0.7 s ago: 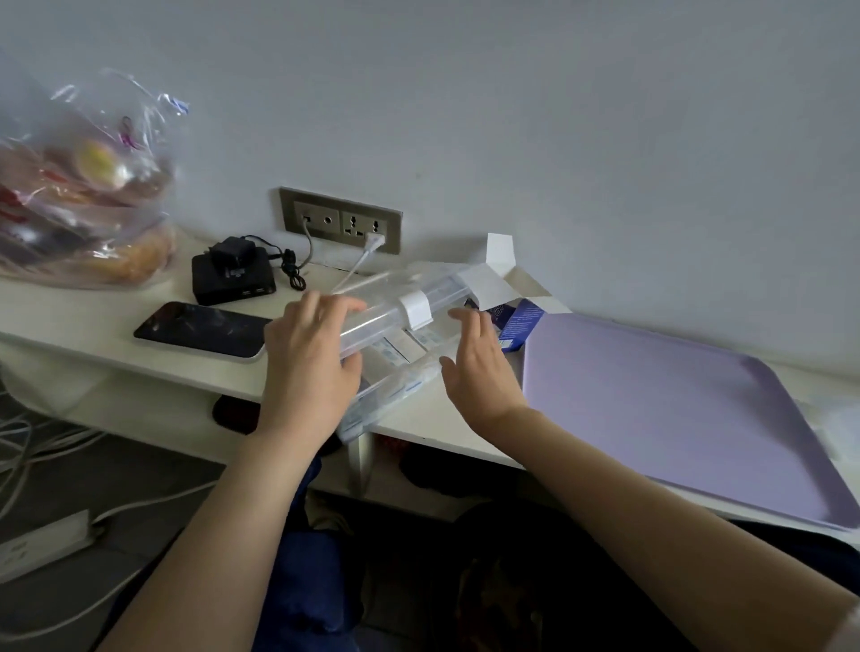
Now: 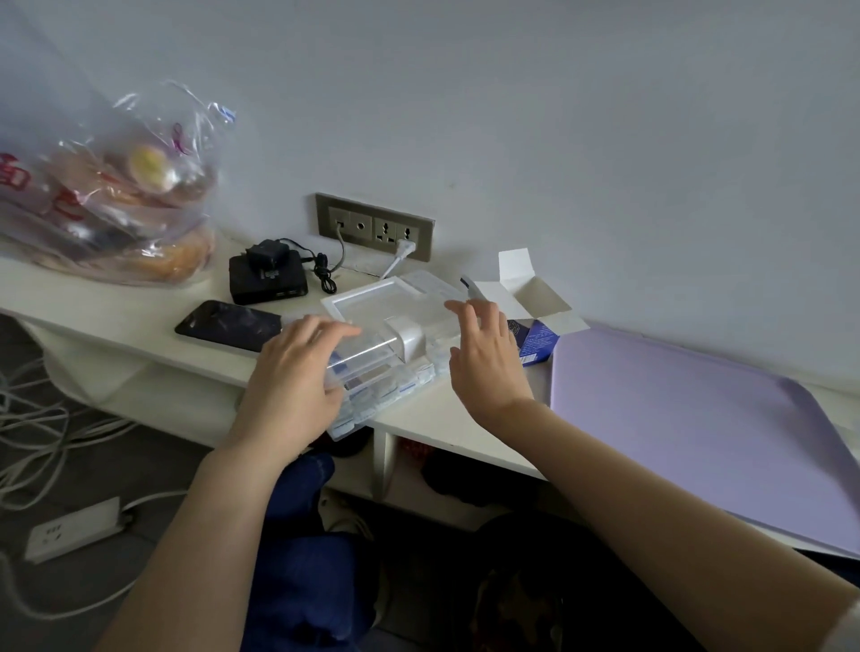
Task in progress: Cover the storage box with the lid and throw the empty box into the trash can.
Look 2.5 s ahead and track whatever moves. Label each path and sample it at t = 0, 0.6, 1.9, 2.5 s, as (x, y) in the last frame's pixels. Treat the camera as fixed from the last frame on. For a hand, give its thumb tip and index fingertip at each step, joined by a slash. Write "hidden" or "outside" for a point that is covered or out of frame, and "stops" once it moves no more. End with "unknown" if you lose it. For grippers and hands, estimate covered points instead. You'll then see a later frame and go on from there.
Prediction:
blue and white cardboard bandage box: (532, 324) (532, 324) (517, 332) (613, 481)
left hand: (327, 385)/(353, 330) (352, 383)/(364, 338) (465, 443)/(466, 420) (475, 457)/(472, 414)
right hand: (463, 349)/(449, 303) (408, 363)/(412, 317) (550, 314)/(549, 325) (624, 451)/(651, 483)

